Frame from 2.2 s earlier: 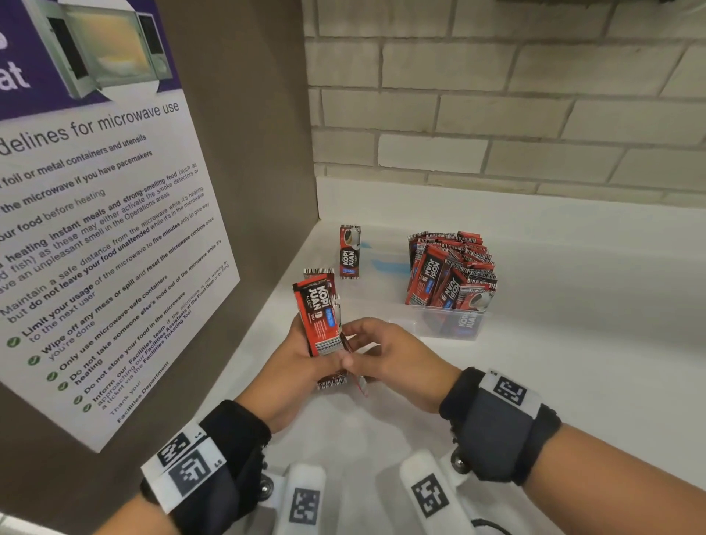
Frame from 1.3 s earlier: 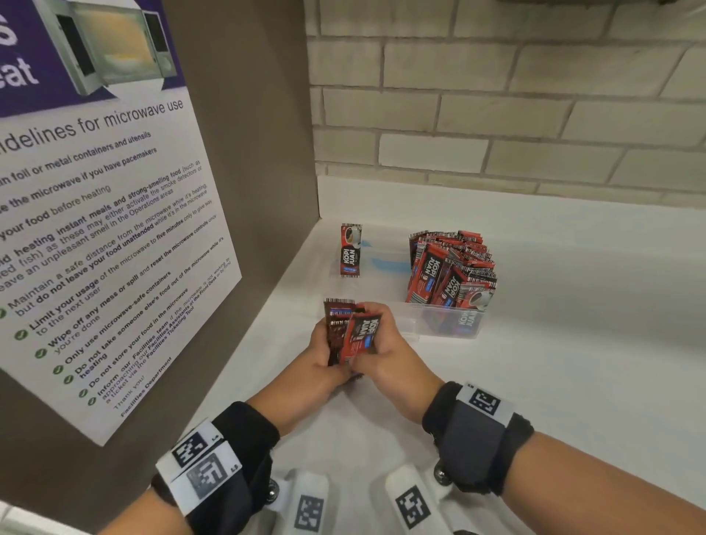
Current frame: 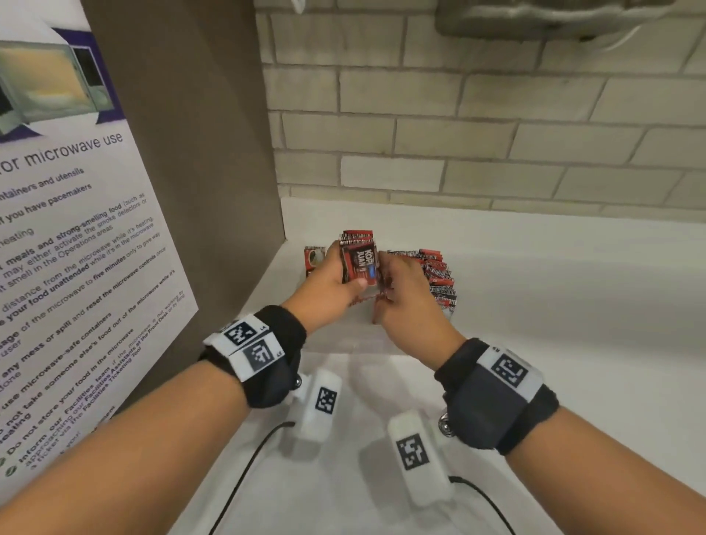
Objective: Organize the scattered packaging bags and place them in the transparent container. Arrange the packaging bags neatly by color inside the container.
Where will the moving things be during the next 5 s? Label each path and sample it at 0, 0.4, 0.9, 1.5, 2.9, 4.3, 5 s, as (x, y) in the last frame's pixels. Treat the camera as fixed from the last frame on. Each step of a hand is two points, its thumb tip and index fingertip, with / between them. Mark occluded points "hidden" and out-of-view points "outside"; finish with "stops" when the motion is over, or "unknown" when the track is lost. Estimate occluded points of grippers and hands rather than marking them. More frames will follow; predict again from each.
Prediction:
clear plastic container: (370, 318) (370, 318) (370, 318) (376, 317) (404, 370) (388, 363) (388, 363)
red and black coffee sachet: hidden hidden hidden hidden hidden (499, 337) (323, 183)
left hand: (364, 278)/(363, 247) (382, 321)/(383, 289) (381, 315)/(367, 292) (377, 323)/(377, 289) (397, 373)/(414, 347) (387, 288)/(406, 288) (329, 222)/(324, 196)
right hand: (384, 301)/(366, 257) (469, 279)/(482, 242) (464, 309)/(471, 288) (454, 292)/(427, 294) (519, 367)/(498, 346) (512, 297)/(504, 293) (367, 172)/(366, 161)

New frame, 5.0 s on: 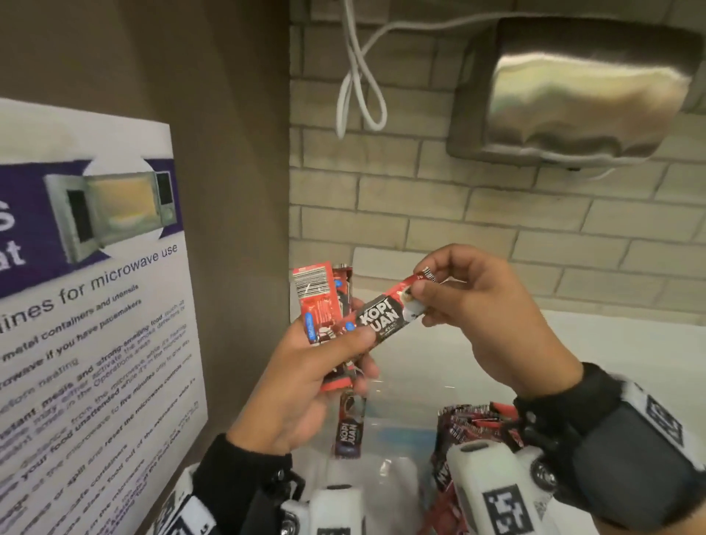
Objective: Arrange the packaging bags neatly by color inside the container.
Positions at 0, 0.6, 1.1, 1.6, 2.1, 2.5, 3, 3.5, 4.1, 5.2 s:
bunch of red coffee sachets: (323, 314) (313, 318) (293, 321) (301, 332) (307, 341) (314, 326) (265, 312) (284, 318) (306, 329) (295, 323)
red and black coffee sachet: (388, 311) (352, 394) (346, 432) (336, 440) (336, 440) (336, 440) (336, 440) hidden hidden hidden
red and black coffee sachet: hidden hidden hidden (299, 334) (363, 310) (348, 325) (362, 387) (343, 436) (343, 435) hidden
red and black coffee sachet: hidden hidden hidden hidden (304, 345) (310, 331) (264, 318) (281, 323) (307, 332) (355, 437)
left hand: (380, 342)/(371, 312) (347, 346)/(331, 326) (325, 314)/(318, 311) (291, 303)/(321, 319) (306, 302)/(333, 319) (352, 333)/(343, 312) (281, 292)/(285, 296) (299, 300)/(302, 301) (300, 321)/(321, 310) (298, 323)/(311, 299)
right hand: (411, 288)/(415, 281) (365, 383)/(367, 379) (365, 429)/(369, 416) (362, 367)/(366, 368) (379, 311)/(396, 305) (396, 329)/(367, 325) (378, 381)/(385, 372) (357, 433)/(361, 424) (374, 364)/(371, 363) (355, 447)/(366, 435)

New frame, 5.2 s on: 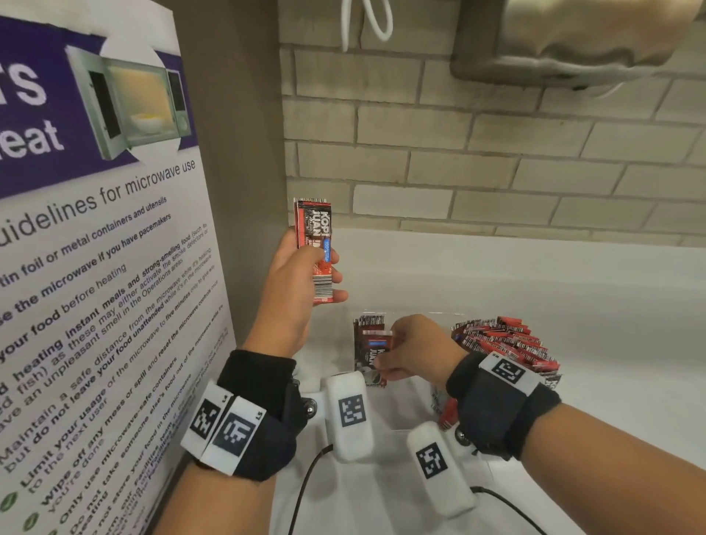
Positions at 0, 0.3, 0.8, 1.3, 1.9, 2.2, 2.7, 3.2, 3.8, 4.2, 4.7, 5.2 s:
bunch of red coffee sachets: (316, 249) (318, 252) (326, 256) (355, 263) hidden hidden hidden hidden hidden hidden hidden hidden
red and black coffee sachet: (317, 249) (319, 252) (327, 256) (383, 266) (380, 248) (399, 287) (382, 261) (386, 350) (375, 361) (373, 362) (373, 362) hidden
red and black coffee sachet: hidden hidden hidden (353, 255) (336, 245) (357, 260) (335, 248) (310, 247) (319, 252) (344, 256) (368, 301) (372, 357)
left hand: (318, 249)/(329, 225) (321, 252)/(332, 228) (327, 262)/(342, 238) (378, 275)/(380, 241) (372, 267)/(365, 230) (383, 288)/(385, 249) (373, 259)/(361, 232) (328, 243)/(330, 227) (329, 263)/(339, 235) (342, 279)/(353, 239) (357, 304)/(376, 274) (349, 335)/(356, 291)
right hand: (376, 365)/(386, 352) (377, 361)/(389, 370) (377, 371)/(394, 378) (394, 252)/(404, 254) (410, 253)/(389, 243) (419, 250)/(400, 247) (388, 286)/(386, 274) (395, 351)/(399, 346) (387, 367)/(393, 361) (402, 295)/(401, 289) (382, 306)/(378, 304) (385, 366)/(391, 357)

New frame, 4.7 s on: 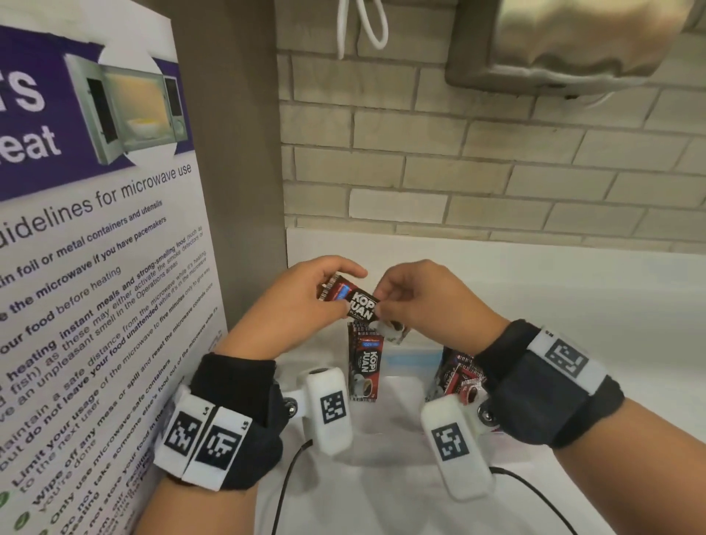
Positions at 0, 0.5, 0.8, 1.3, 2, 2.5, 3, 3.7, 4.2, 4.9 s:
red and black coffee sachet: (362, 304) (365, 360) stops
left hand: (351, 307)/(370, 277) (343, 337)/(350, 294) (358, 358)/(361, 311) (359, 354)/(366, 324) (365, 364)/(365, 327) (366, 367)/(361, 333) (368, 370)/(361, 337) (370, 365)/(356, 337) (361, 346)/(357, 334) (357, 344)/(354, 321)
right hand: (375, 309)/(371, 307) (378, 369)/(384, 360) (375, 381)/(382, 374) (362, 396)/(366, 390) (366, 384)/(362, 383) (366, 381)/(369, 386) (372, 378)/(369, 388) (372, 371)/(371, 383) (369, 361)/(369, 376) (383, 362)/(386, 375)

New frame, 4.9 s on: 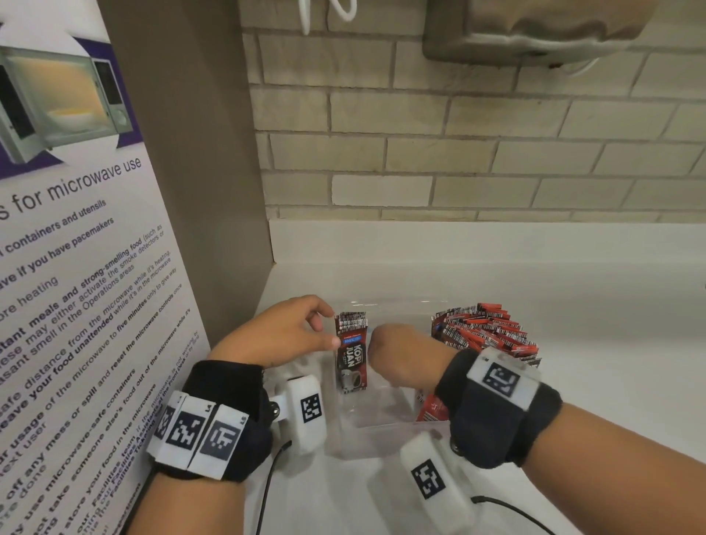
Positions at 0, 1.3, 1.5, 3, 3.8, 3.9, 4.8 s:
bunch of red coffee sachets: hidden (461, 380) (454, 376) (341, 307) (322, 269) (321, 270) (299, 257)
red and black coffee sachet: hidden hidden hidden (357, 280) (345, 318) (349, 322) (347, 366)
red and black coffee sachet: hidden hidden hidden hidden (320, 276) (320, 277) (297, 266)
left hand: (342, 336)/(339, 313) (468, 386)/(463, 360) (463, 378)/(455, 358) (392, 294)/(385, 264) (365, 282)/(345, 236) (363, 280)/(344, 240) (343, 245)/(313, 219)
right hand: (370, 353)/(373, 366) (511, 325)/(506, 330) (511, 319)/(505, 324) (367, 260)/(365, 248) (369, 310)/(375, 309) (370, 316)/(380, 317) (365, 366)/(368, 364)

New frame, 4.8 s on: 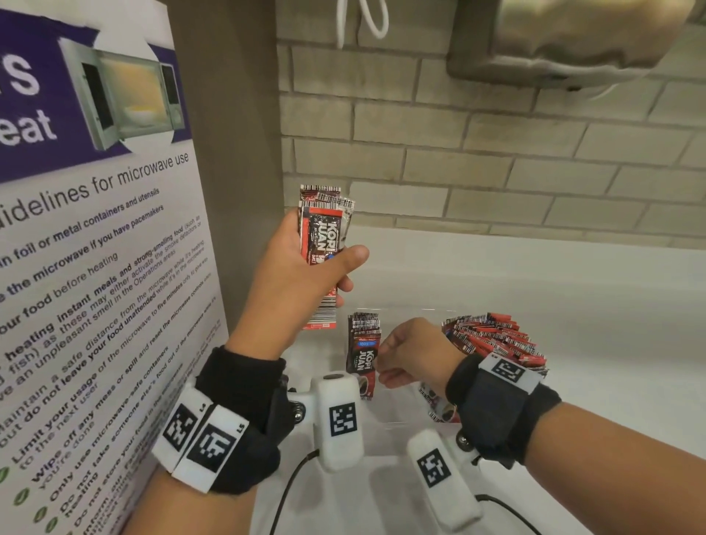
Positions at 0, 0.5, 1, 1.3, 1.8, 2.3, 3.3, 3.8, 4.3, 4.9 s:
bunch of red coffee sachets: (324, 254) (326, 258) (331, 248) (347, 249) (370, 268) (330, 254) (324, 248) (332, 259) (370, 272) (310, 237)
red and black coffee sachet: (322, 263) (325, 268) (354, 272) (379, 253) (424, 238) (401, 271) (364, 365) (363, 367) (363, 367) hidden
red and black coffee sachet: hidden hidden (325, 248) (346, 254) (370, 270) (329, 258) (322, 253) (331, 266) (404, 285) (365, 370)
left hand: (365, 245)/(340, 219) (311, 199)/(343, 226) (341, 253)/(354, 221) (377, 243)/(374, 227) (415, 277)/(399, 240) (368, 263)/(350, 230) (360, 246)/(339, 226) (329, 265)/(352, 232) (412, 284)/(394, 244) (321, 225)/(323, 209)
right hand: (376, 366)/(378, 364) (390, 357)/(390, 349) (346, 306)/(367, 284) (366, 298)/(375, 277) (441, 238)/(441, 235) (431, 272)/(425, 272) (368, 380)/(380, 381) (375, 352)/(393, 364) (403, 274)/(406, 268) (364, 375)/(371, 363)

